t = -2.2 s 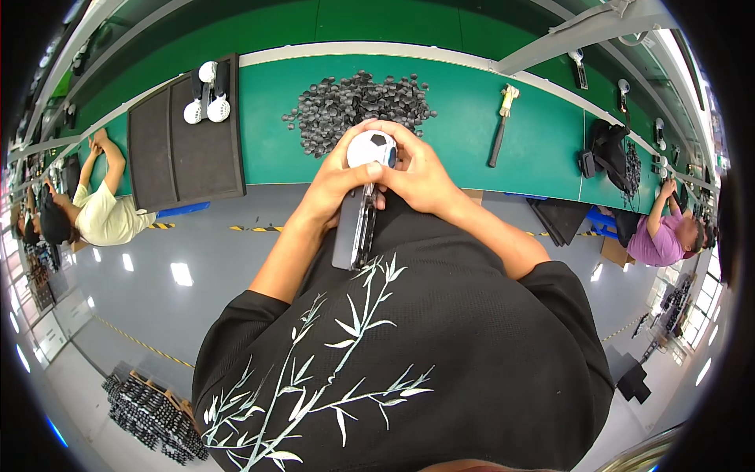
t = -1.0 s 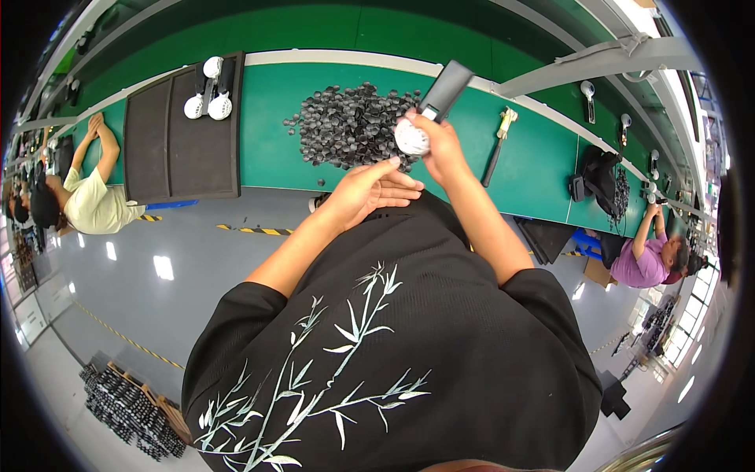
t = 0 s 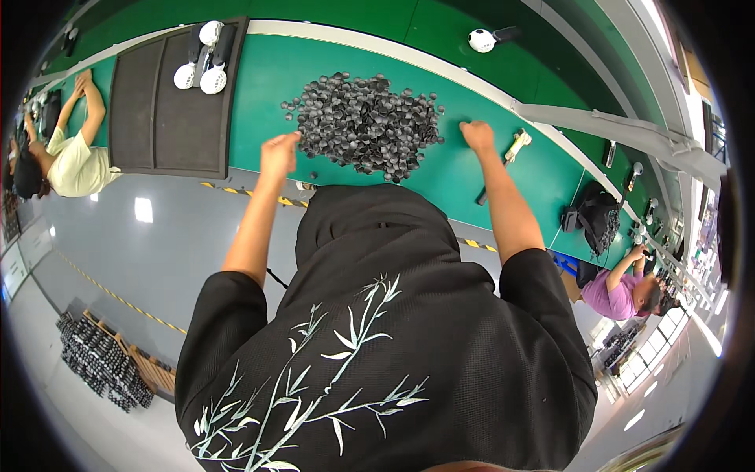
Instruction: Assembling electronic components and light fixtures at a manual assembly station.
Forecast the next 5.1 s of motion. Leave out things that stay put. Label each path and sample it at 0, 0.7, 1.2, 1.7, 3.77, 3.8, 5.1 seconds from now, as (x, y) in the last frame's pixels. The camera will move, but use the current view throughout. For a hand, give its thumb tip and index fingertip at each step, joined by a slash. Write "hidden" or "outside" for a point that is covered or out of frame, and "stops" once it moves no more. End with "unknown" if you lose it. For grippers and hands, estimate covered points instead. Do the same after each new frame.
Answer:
left hand: (298, 135)/(294, 149) (299, 133)/(305, 158) (299, 134)/(305, 160) (296, 133)/(301, 162) (295, 131)/(300, 159) (295, 131)/(300, 158) (360, 230)/(361, 229)
right hand: (461, 124)/(465, 133) (465, 108)/(461, 126) (467, 105)/(461, 126) (467, 107)/(461, 127) (466, 107)/(462, 127) (467, 107)/(462, 127) (411, 192)/(394, 193)

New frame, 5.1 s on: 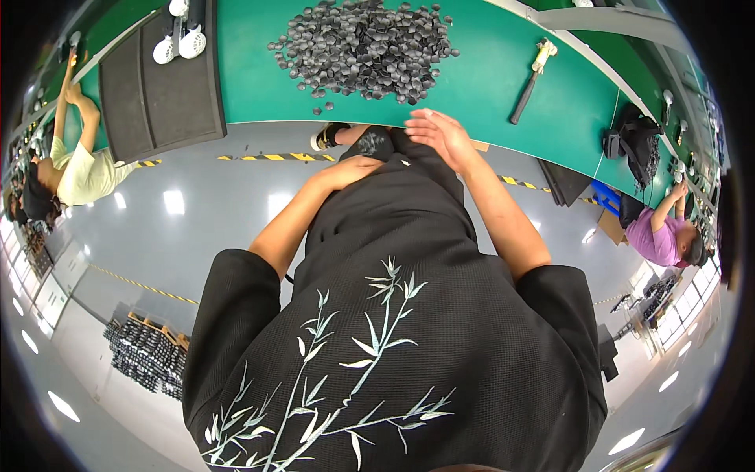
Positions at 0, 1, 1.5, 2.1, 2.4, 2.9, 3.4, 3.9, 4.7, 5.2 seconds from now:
hammer with tape-wrapped head: (533, 79) (533, 79) (530, 77) (532, 90) (504, 106) (541, 168) (532, 159) (549, 150) (502, 213) (520, 161)
left hand: (380, 166)/(383, 165) (317, 112)/(314, 108) (310, 109)/(315, 104) (316, 91)/(318, 78) (410, 68)/(410, 48) (504, 190)/(510, 175) (500, 182)/(501, 176) (513, 164)/(536, 154) (469, 195)/(485, 183) (466, 198)/(480, 196)
right hand: (431, 112)/(413, 118) (465, 122)/(463, 124) (519, 90)/(530, 99) (507, 83)/(499, 100) (476, 99)/(478, 118) (462, 145)/(459, 131) (446, 142)/(446, 126) (453, 132)/(452, 120) (427, 169)/(430, 156) (421, 147)/(426, 133)

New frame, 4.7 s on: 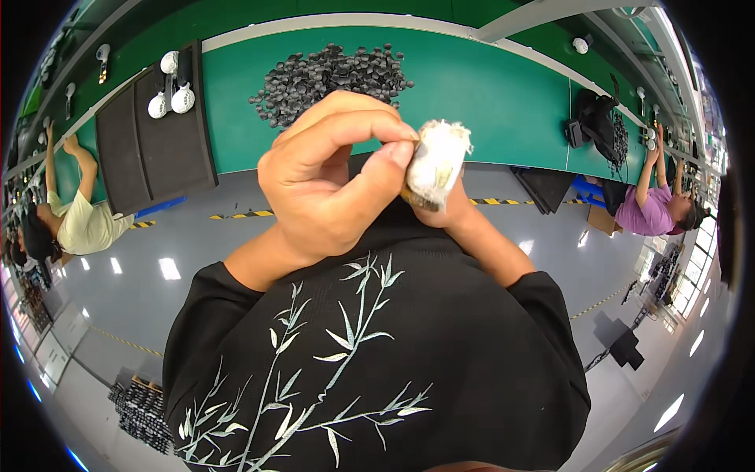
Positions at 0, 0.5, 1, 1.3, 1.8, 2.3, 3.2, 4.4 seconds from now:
hammer with tape-wrapped head: (435, 170) (441, 130) (428, 122) (436, 126) (453, 142) (459, 143) (435, 127) (435, 156)
left hand: (405, 163)/(409, 145) (403, 166)/(406, 153) (394, 156)/(392, 139) (402, 162)/(401, 142) (419, 180)/(428, 168) (427, 184)/(437, 173) (410, 149)/(413, 104) (399, 179)/(392, 168)
right hand: (382, 168)/(383, 158) (377, 156)/(379, 144) (374, 154)/(374, 141) (379, 154)/(379, 140) (386, 165)/(385, 151) (387, 177)/(386, 162) (412, 138)/(420, 134) (410, 127)/(436, 147)

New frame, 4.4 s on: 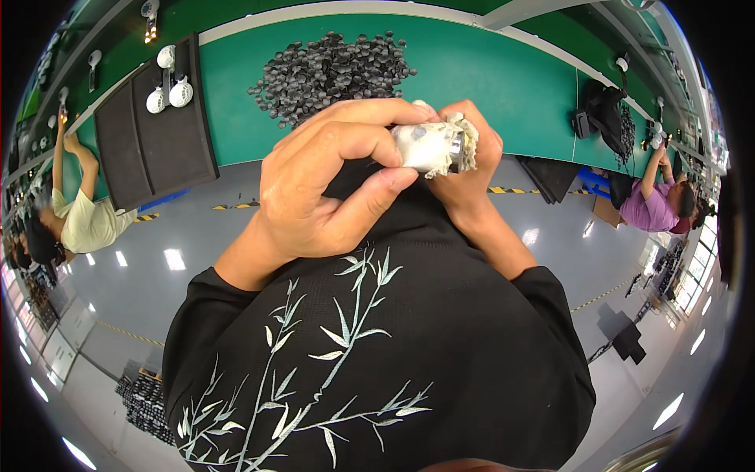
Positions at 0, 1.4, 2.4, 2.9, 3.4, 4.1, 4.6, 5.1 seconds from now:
hammer with tape-wrapped head: (439, 147) (421, 127) (404, 117) (390, 122) (413, 152) (457, 82) stops
left hand: (399, 172)/(392, 161) (370, 138)/(361, 132) (362, 133)/(357, 109) (355, 123)/(352, 113) (323, 114)/(337, 111) (280, 126)/(282, 120) (265, 167)/(270, 165) (235, 189)/(239, 187)
right hand: (413, 116)/(440, 137) (422, 125)/(429, 122) (415, 126)/(424, 120) (412, 129)/(421, 123) (408, 137)/(419, 137) (440, 74)/(446, 80) (456, 72)/(464, 74) (454, 88)/(465, 79)

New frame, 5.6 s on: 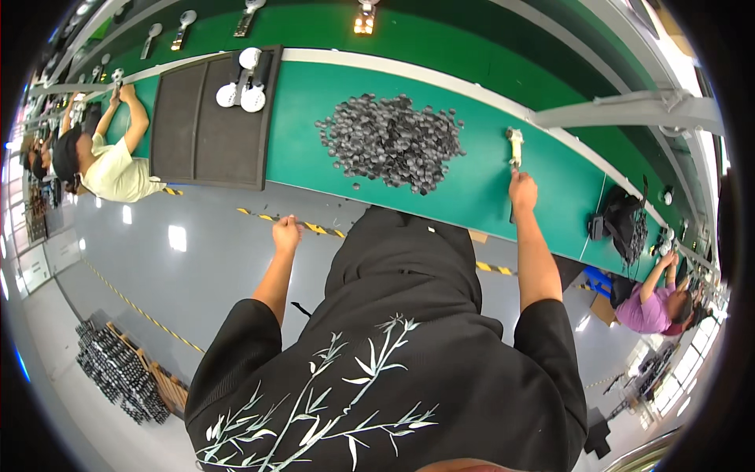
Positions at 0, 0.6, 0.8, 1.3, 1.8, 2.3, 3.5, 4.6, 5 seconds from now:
hammer with tape-wrapped head: (516, 171) (536, 178) (531, 172) stops
glowing soccer-ball fan lamp: (366, 14) (366, 14) (366, 14) (366, 14) (366, 14) (418, 10) (386, 206) (512, 182) (516, 187)
left hand: (291, 215)/(296, 220) (314, 201)/(315, 213) (312, 200)/(313, 213) (298, 180)/(298, 196) (274, 152)/(280, 166) (286, 157)/(287, 172) (391, 152)/(403, 157) (452, 160)/(451, 151) (452, 171)/(454, 148)
right hand: (513, 169)/(517, 181) (534, 178)/(534, 187) (520, 171)/(524, 169) (457, 154)/(458, 150) (426, 58)/(426, 57) (419, 57)/(421, 61) (474, 157)/(471, 147) (460, 174)/(466, 164) (457, 176)/(462, 164)

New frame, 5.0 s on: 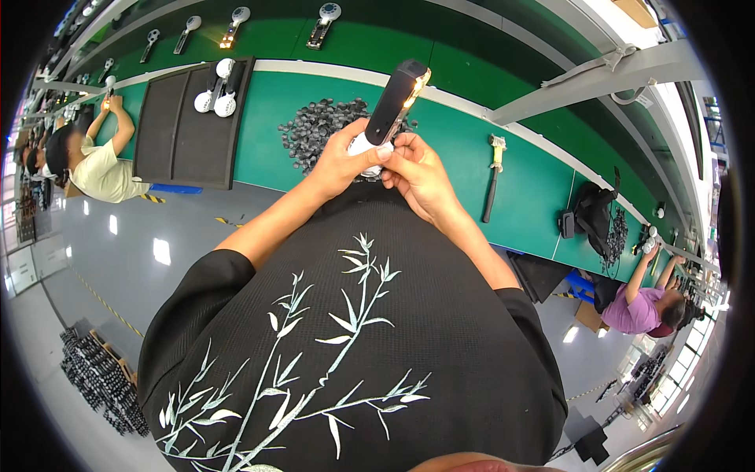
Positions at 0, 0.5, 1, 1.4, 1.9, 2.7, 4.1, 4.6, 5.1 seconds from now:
glowing soccer-ball fan lamp: (387, 123) (351, 123) (342, 141) (347, 135) (345, 135) (346, 149) (335, 112) (294, 123) (297, 164)
left hand: (383, 153)/(386, 134) (357, 145)/(364, 135) (347, 150)/(359, 150) (352, 141)/(361, 142) (356, 138)/(362, 138) (363, 154)/(369, 130) (346, 153)/(340, 127) (297, 119)/(297, 103) (296, 108)/(332, 116)
right hand: (387, 157)/(395, 147) (423, 150)/(424, 149) (409, 151)/(415, 145) (410, 145)/(408, 139) (387, 158)/(384, 154) (373, 170)/(378, 164) (405, 162)/(407, 154) (403, 169)/(402, 162) (408, 168)/(407, 160)

